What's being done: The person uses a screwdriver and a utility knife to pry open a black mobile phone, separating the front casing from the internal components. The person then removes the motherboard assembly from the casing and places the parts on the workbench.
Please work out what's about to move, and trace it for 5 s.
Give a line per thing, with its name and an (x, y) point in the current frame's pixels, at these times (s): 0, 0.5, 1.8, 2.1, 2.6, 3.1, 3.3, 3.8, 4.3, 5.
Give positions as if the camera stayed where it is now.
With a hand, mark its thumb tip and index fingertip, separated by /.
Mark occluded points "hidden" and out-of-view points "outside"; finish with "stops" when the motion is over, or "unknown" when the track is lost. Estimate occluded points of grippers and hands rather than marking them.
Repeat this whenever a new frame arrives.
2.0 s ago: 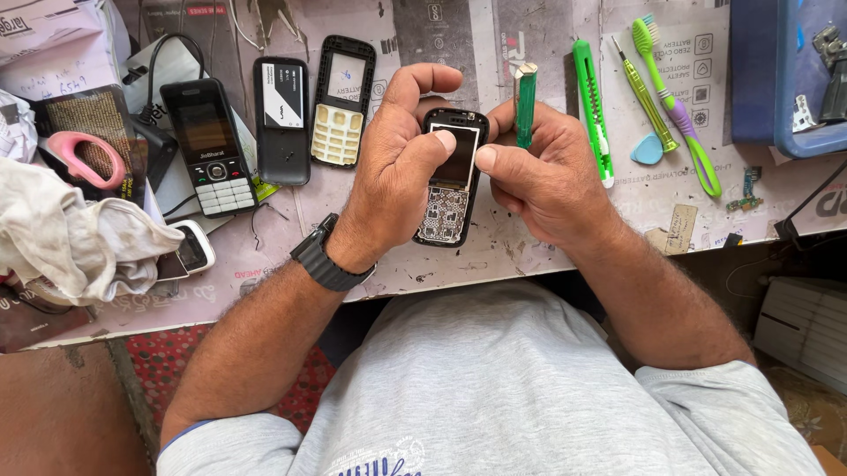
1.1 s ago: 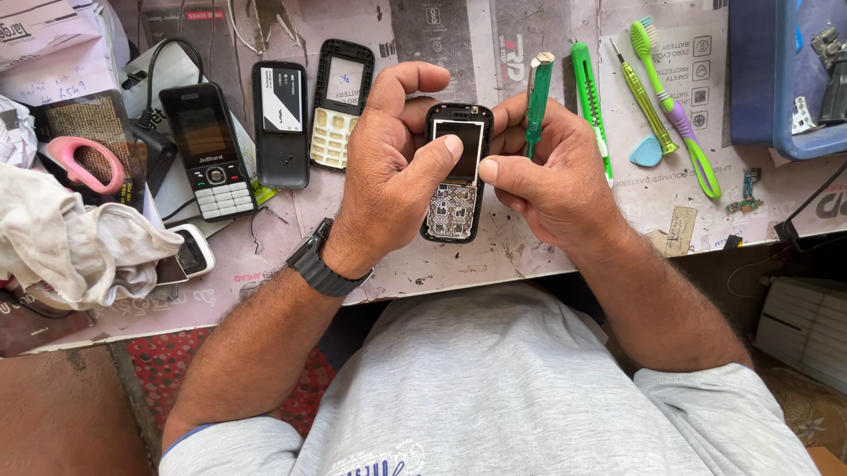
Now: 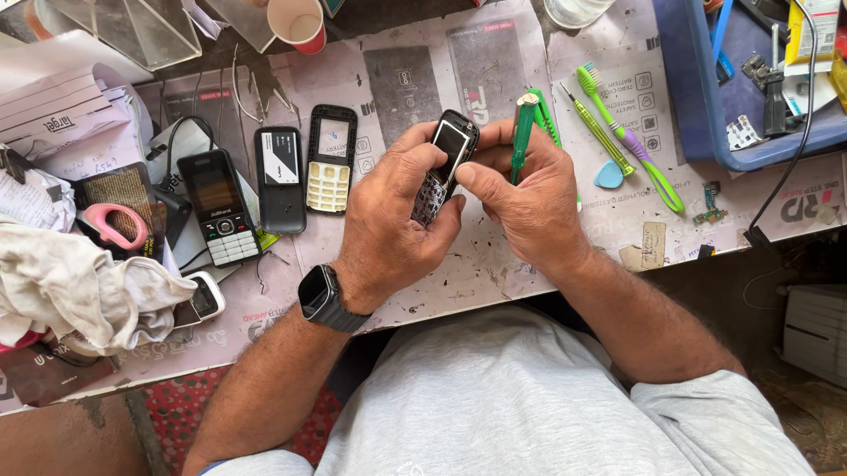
black phone body with exposed keypad board: (441, 169) (407, 138) (384, 91) (385, 91) (412, 98) (428, 116) (401, 108) (352, 97) (340, 87) (308, 115)
dark green tester screwdriver: (521, 140) (550, 122) (507, 80) (495, 88) (497, 66) (497, 64) (496, 84) (435, 134) (417, 108) (401, 157)
left hand: (461, 202)/(447, 153) (369, 110)/(412, 110) (344, 62)/(393, 65) (347, 67)/(395, 67) (430, 123)/(399, 73) (425, 88)/(448, 82) (378, 80)/(416, 73) (303, 55)/(372, 65) (291, 47)/(360, 56) (267, 87)/(322, 83)
right hand: (470, 167)/(476, 144) (557, 127)/(504, 143) (493, 97)/(482, 87) (480, 105)/(471, 94) (474, 91)/(468, 89) (458, 95)/(466, 86) (485, 80)/(461, 95) (414, 143)/(418, 120) (399, 120)/(401, 102) (380, 163)/(386, 143)

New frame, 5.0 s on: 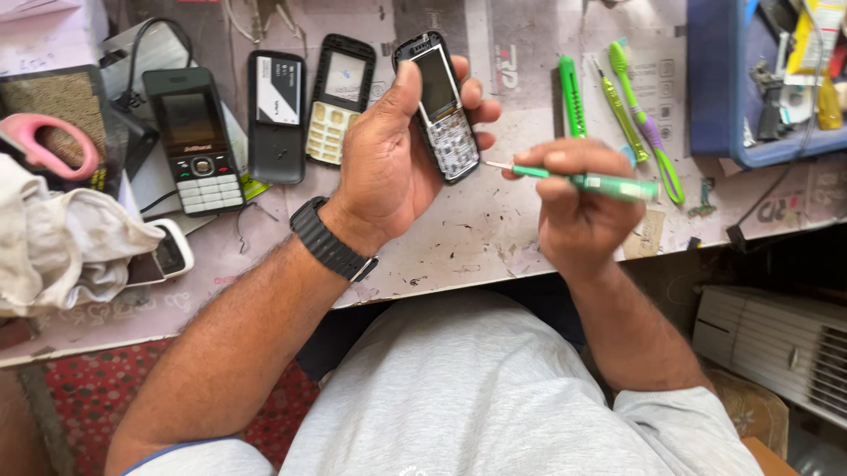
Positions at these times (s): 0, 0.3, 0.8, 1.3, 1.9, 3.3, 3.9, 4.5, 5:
black phone body with exposed keypad board: (438, 108) (443, 87) (437, 62) (444, 44) (446, 39) hidden (448, 39) (459, 38) (461, 37)
dark green tester screwdriver: (576, 180) (537, 187) (524, 160) (576, 123) (584, 121) (552, 145) (579, 145) (599, 133) (576, 141)
left hand: (398, 65)/(462, 69) (428, 69)/(467, 43) (425, 49)/(460, 20) (422, 20)/outside (421, 15)/outside unknown
right hand: (545, 184)/(552, 159) (497, 195)/(517, 164) (480, 163)/(504, 134) (539, 131)/(558, 104) (545, 139)/(563, 100) (507, 165)/(531, 122) (520, 143)/(562, 114) (549, 132)/(583, 107) (525, 145)/(554, 119)

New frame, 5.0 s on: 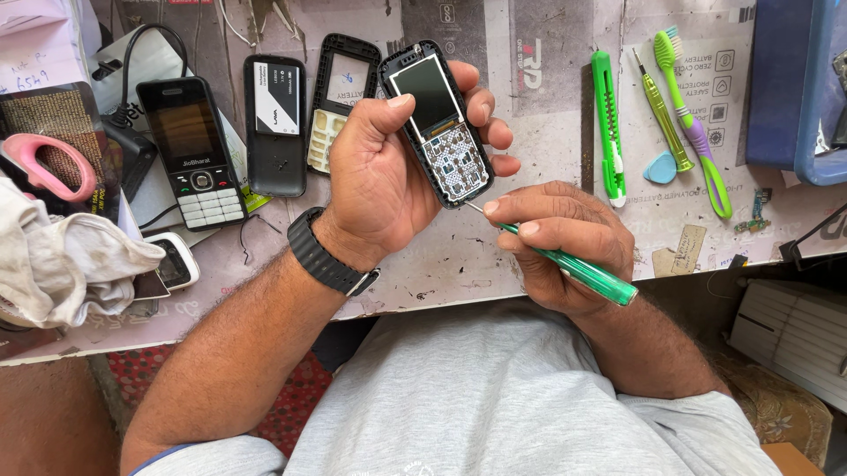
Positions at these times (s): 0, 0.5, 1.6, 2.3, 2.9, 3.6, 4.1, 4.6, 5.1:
black phone body with exposed keypad board: (437, 124) (413, 132) (379, 198) (400, 190) (409, 197) (417, 217) (411, 226) (404, 240) (397, 236)
dark green tester screwdriver: (552, 251) (505, 284) (474, 366) (481, 342) (523, 350) (582, 336) (574, 256) stops
bright green utility knife: (609, 126) (609, 126) (609, 126) (609, 126) (609, 126) (609, 126) (609, 126) (583, 175) (522, 236)
left hand: (403, 97)/(467, 84) (379, 106)/(442, 92) (340, 162)/(410, 151) (373, 167)/(432, 156) (393, 164)/(438, 156) (399, 194)/(424, 162) (413, 211)/(421, 170) (412, 224)/(423, 194) (398, 219)/(426, 189)
right hand: (500, 244)/(528, 229) (458, 258)/(482, 259) (428, 324)/(466, 336) (439, 305)/(462, 316) (467, 318)/(496, 319) (498, 338)/(549, 278) (568, 239)/(594, 211) (593, 262)/(598, 218) (542, 297)/(518, 249)

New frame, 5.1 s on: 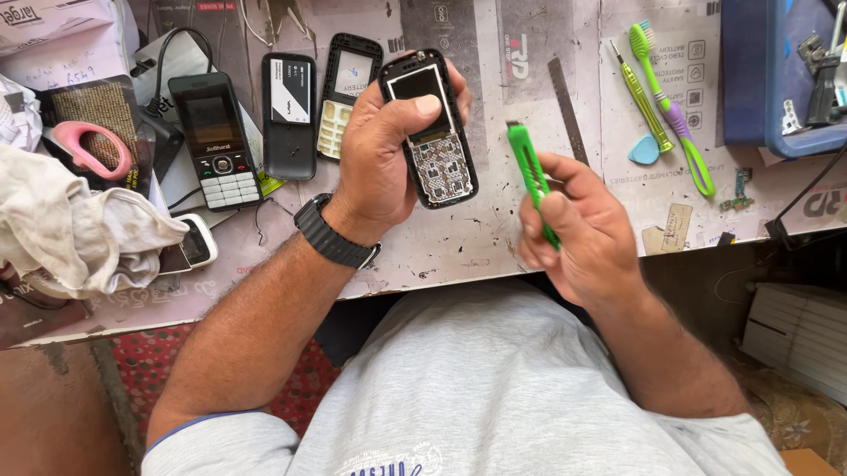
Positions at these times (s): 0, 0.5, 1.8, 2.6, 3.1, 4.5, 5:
black phone body with exposed keypad board: (429, 128) (428, 128) (418, 128) (416, 128) (413, 116) (395, 112) (399, 114)
bright green utility knife: (533, 185) (614, 117) (544, 285) (541, 263) (533, 243) (513, 235) (532, 234)
left hand: (431, 108)/(454, 85) (430, 102)/(455, 77) (409, 81)/(443, 71) (402, 77)/(441, 71) (392, 72)/(437, 59) (335, 52)/(391, 38) (340, 46)/(401, 39)
right hand: (556, 196)/(532, 163) (634, 137)/(600, 129) (487, 263)/(477, 253) (487, 250)/(473, 221) (490, 231)/(476, 208) (473, 224)/(456, 194) (494, 227)/(472, 197)

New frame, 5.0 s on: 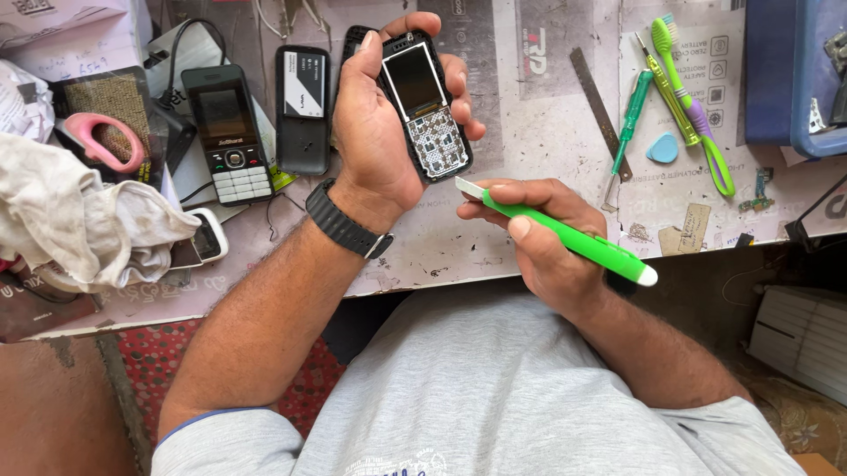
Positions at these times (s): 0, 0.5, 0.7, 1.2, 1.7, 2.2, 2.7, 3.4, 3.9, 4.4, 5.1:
black phone body with exposed keypad board: (425, 106) (438, 107) (437, 107) (436, 108) (442, 112) (445, 113) (454, 115) (458, 117) (465, 121) (463, 115) (464, 99)
bright green utility knife: (560, 233) (573, 226) (564, 233) (559, 237) (571, 233) (549, 266) (588, 241) (601, 230) (607, 227) (600, 230) (594, 209)
left hand: (366, 34)/(431, 27) (389, 30)/(458, 22) (385, 30)/(453, 22) (387, 31)/(451, 26) (396, 31)/(462, 31) (403, 31)/(469, 31) (411, 27)/(478, 45) (424, 31)/(489, 51) (437, 33)/(502, 61) (429, 24)/(499, 58) (421, 4)/(493, 50)
right hand: (521, 225)/(500, 193) (529, 215)/(506, 187) (520, 219)/(500, 193) (516, 221)/(494, 195) (525, 222)/(504, 198) (512, 238)/(495, 218) (539, 223)/(518, 199) (554, 226)/(528, 202) (552, 219)/(526, 195) (539, 219)/(530, 184) (533, 184)/(539, 145)

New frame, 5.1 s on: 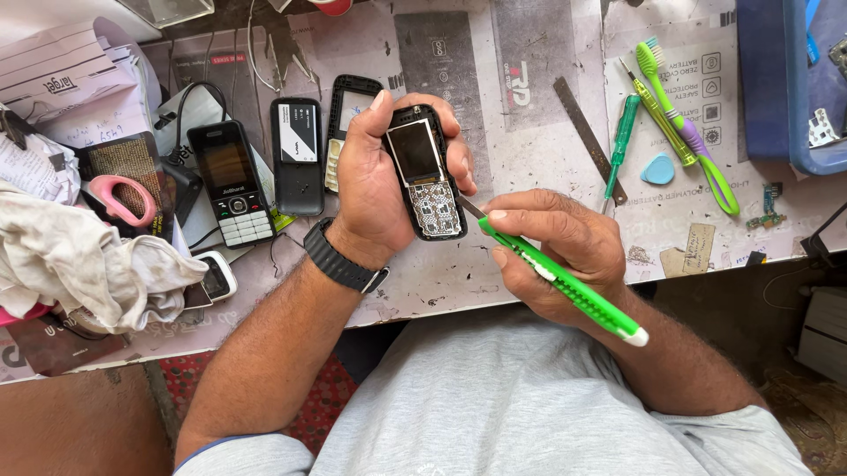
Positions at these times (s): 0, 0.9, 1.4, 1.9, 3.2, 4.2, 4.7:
bright green utility knife: (556, 274) (554, 272) (549, 265) (540, 275) (562, 253) (563, 235) (568, 222)
left hand: (379, 90)/(449, 126) (382, 94)/(449, 129) (382, 92)/(449, 126) (382, 95)/(447, 131) (391, 99)/(455, 135) (398, 107)/(453, 145) (400, 106)/(454, 147)
right hand: (501, 245)/(497, 216) (500, 243)/(497, 221) (492, 234)/(491, 213) (489, 233)/(487, 215) (507, 213)/(507, 191) (502, 212)/(503, 195) (507, 207)/(507, 184)

